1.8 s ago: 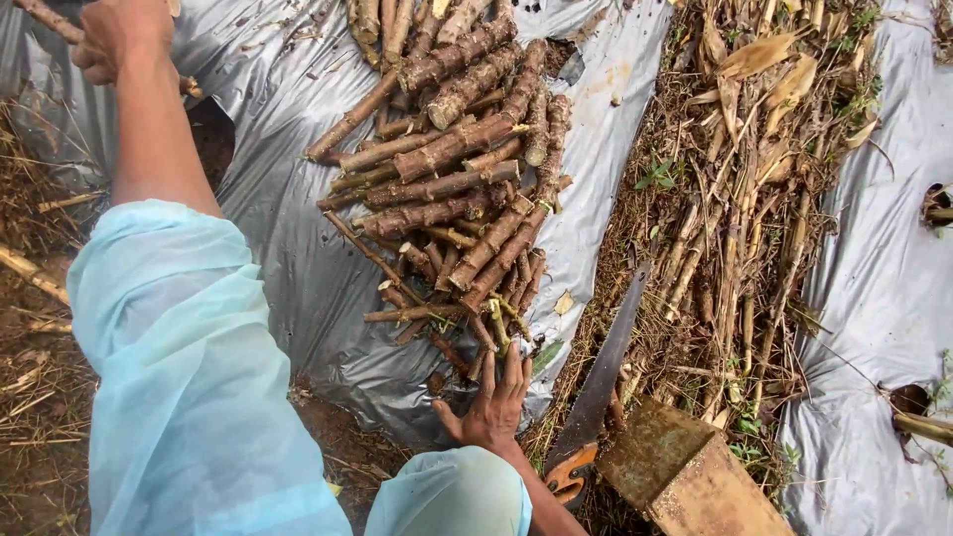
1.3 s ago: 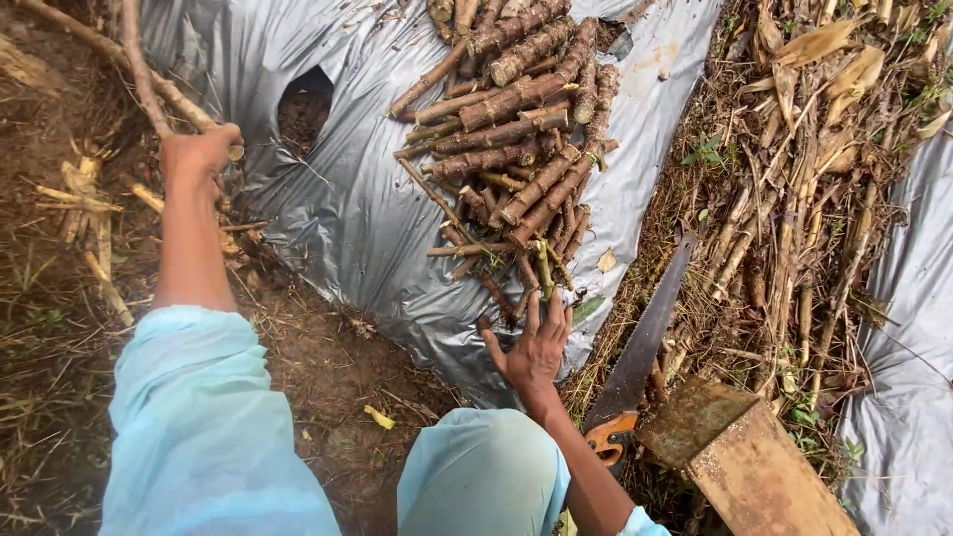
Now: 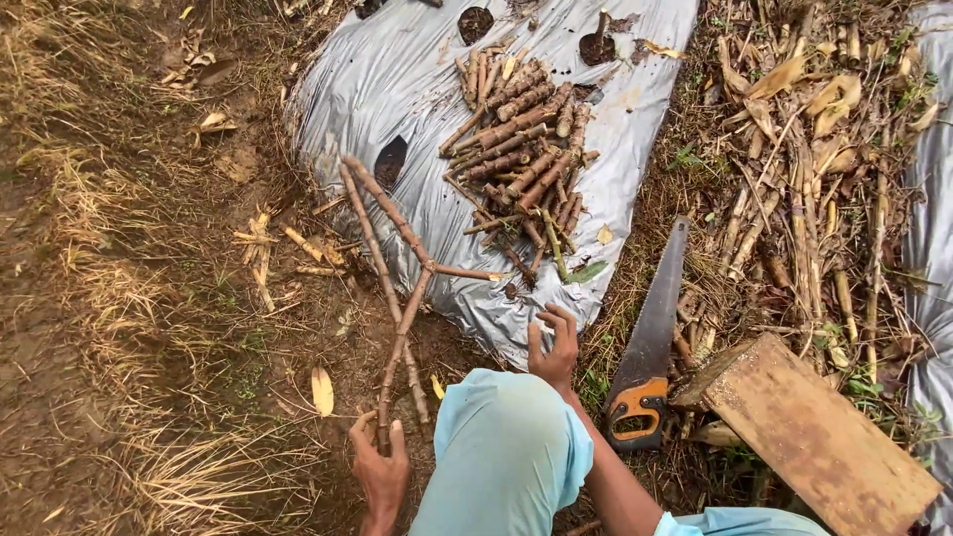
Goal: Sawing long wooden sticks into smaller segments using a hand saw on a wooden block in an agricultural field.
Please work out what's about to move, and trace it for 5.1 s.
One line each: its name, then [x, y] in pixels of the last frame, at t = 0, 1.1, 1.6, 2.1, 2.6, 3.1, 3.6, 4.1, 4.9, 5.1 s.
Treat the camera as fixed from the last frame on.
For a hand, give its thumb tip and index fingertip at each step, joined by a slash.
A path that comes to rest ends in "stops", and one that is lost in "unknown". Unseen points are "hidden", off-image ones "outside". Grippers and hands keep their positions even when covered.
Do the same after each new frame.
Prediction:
forked brown stick: [426, 271] [737, 379] [735, 316] [709, 313] [701, 312] [680, 312] [679, 313] [667, 322] [651, 316] [652, 318]
hand saw with orange and black handle: [651, 342] [651, 342] [651, 342] [596, 298] [604, 282] [642, 299] [644, 327] [652, 333] [680, 332] [669, 337]
left hand: [393, 424]/[378, 414] [612, 210]/[612, 198] [575, 270]/[567, 253] [572, 398]/[578, 385] [587, 356]/[580, 341] [593, 376]/[587, 381] [594, 398]/[592, 407] [599, 408]/[597, 416] [625, 422]/[622, 422] [613, 426]/[607, 431]
right hand: [533, 326]/[539, 316] [752, 341]/[755, 375] [725, 319]/[736, 351] [697, 319]/[700, 335] [688, 321]/[691, 339] [671, 323]/[678, 334] [691, 311]/[686, 337] [729, 283]/[721, 284] [745, 268]/[719, 272] [743, 271]/[718, 272]

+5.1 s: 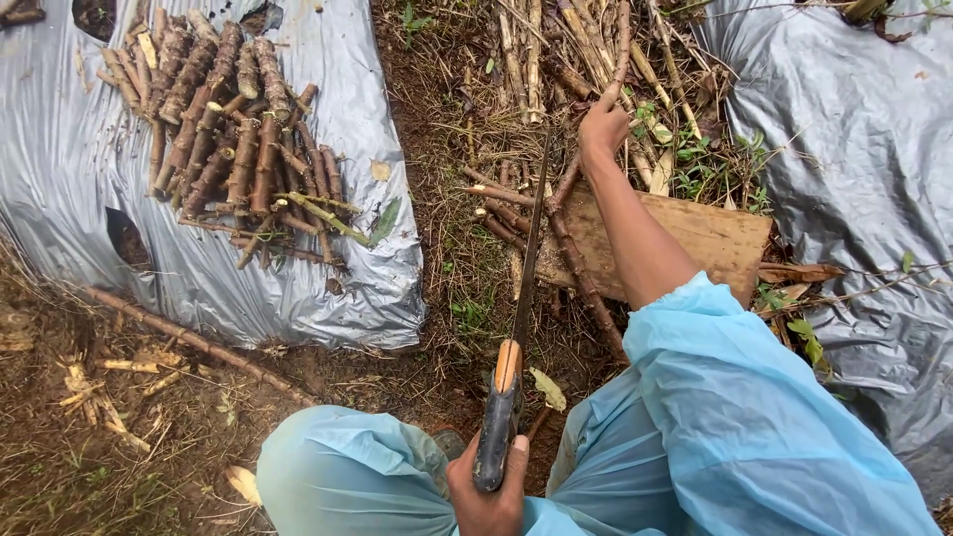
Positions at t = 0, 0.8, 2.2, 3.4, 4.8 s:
hand saw with orange and black handle: [521, 316] [512, 326] [525, 286] [518, 310] [521, 322]
left hand: [521, 444]/[520, 448] [513, 460]/[511, 463] [523, 401]/[520, 423] [517, 442]/[516, 437] [511, 454]/[511, 447]

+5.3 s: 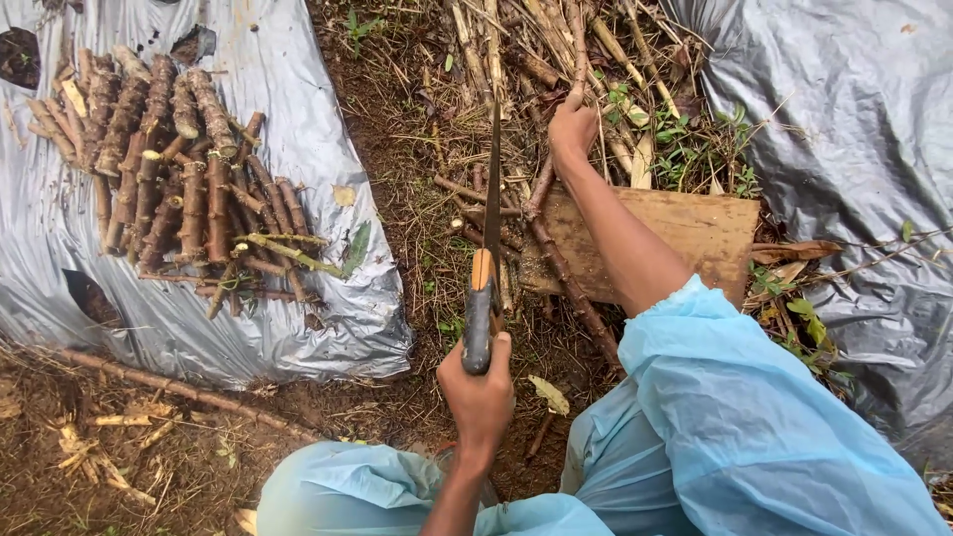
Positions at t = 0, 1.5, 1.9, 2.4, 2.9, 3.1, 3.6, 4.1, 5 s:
forked brown stick: [533, 213] [637, 274] [625, 287] [620, 292] [619, 286] [623, 290] [623, 287] [634, 297] [637, 296]
hand saw with orange and black handle: [490, 238] [280, 306] [418, 326] [443, 352] [443, 351] [444, 365] [441, 353] [418, 351] [426, 333]
left hand: [505, 333]/[505, 351] [341, 401]/[350, 418] [432, 422]/[433, 442] [465, 459]/[450, 463] [455, 456]/[445, 428] [454, 484]/[438, 453] [437, 475]/[424, 434] [403, 447]/[399, 377] [383, 371]/[393, 320]
right hand: [582, 86]/[562, 111] [558, 222]/[577, 209] [547, 243]/[560, 234] [531, 242]/[553, 229] [535, 236]/[560, 236] [530, 242]/[555, 231] [532, 240]/[554, 232] [536, 246]/[555, 240] [536, 248]/[555, 238]

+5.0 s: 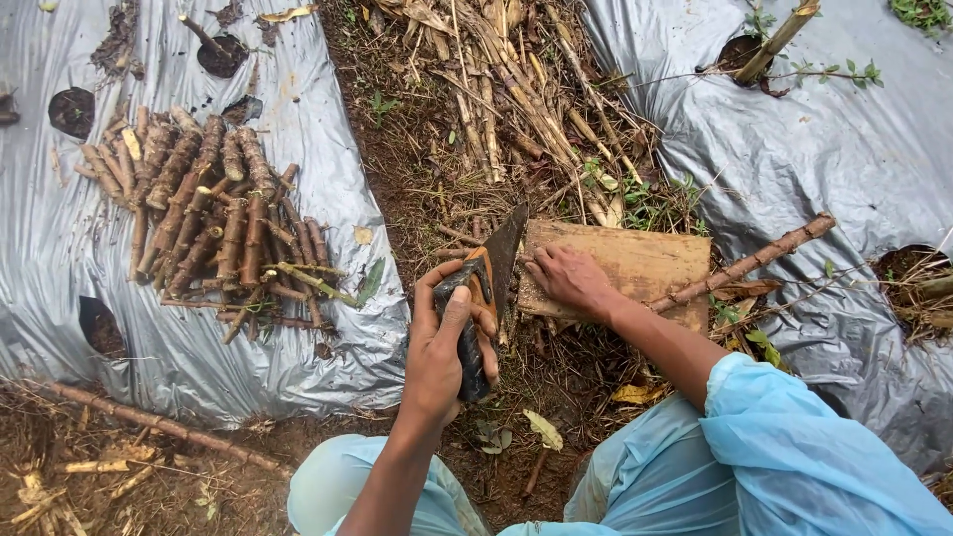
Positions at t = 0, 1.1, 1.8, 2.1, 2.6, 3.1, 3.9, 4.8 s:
hand saw with orange and black handle: [491, 268] [454, 276] [471, 269] [466, 284] [482, 286] [484, 284] [467, 280] [474, 261]
left hand: [460, 296]/[460, 264] [462, 314]/[464, 276] [484, 322]/[490, 282] [459, 338]/[468, 293] [452, 343]/[465, 300] [464, 343]/[473, 302] [465, 332]/[471, 286] [460, 303]/[464, 269]

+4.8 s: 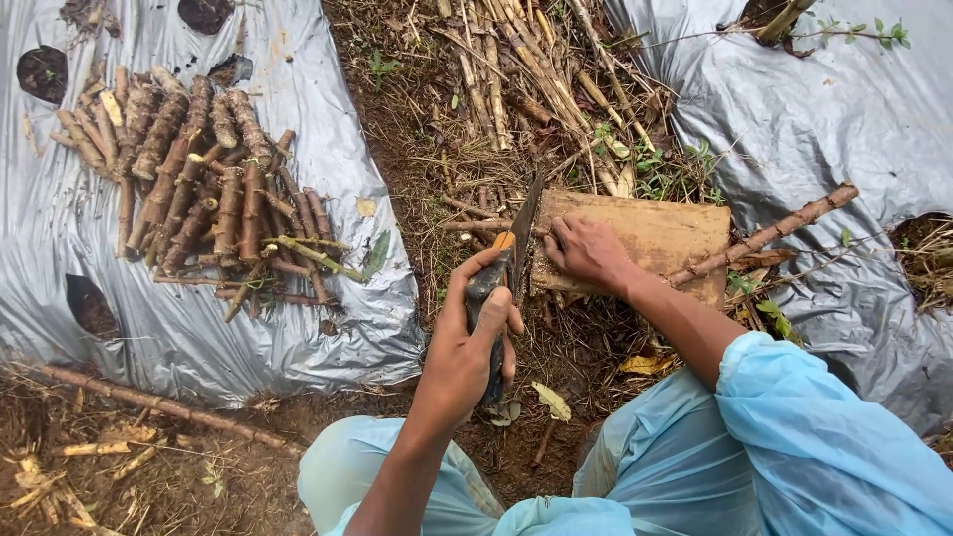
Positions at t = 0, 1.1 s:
hand saw with orange and black handle: [512, 246] [510, 271]
left hand: [498, 292]/[498, 254] [489, 339]/[496, 289]

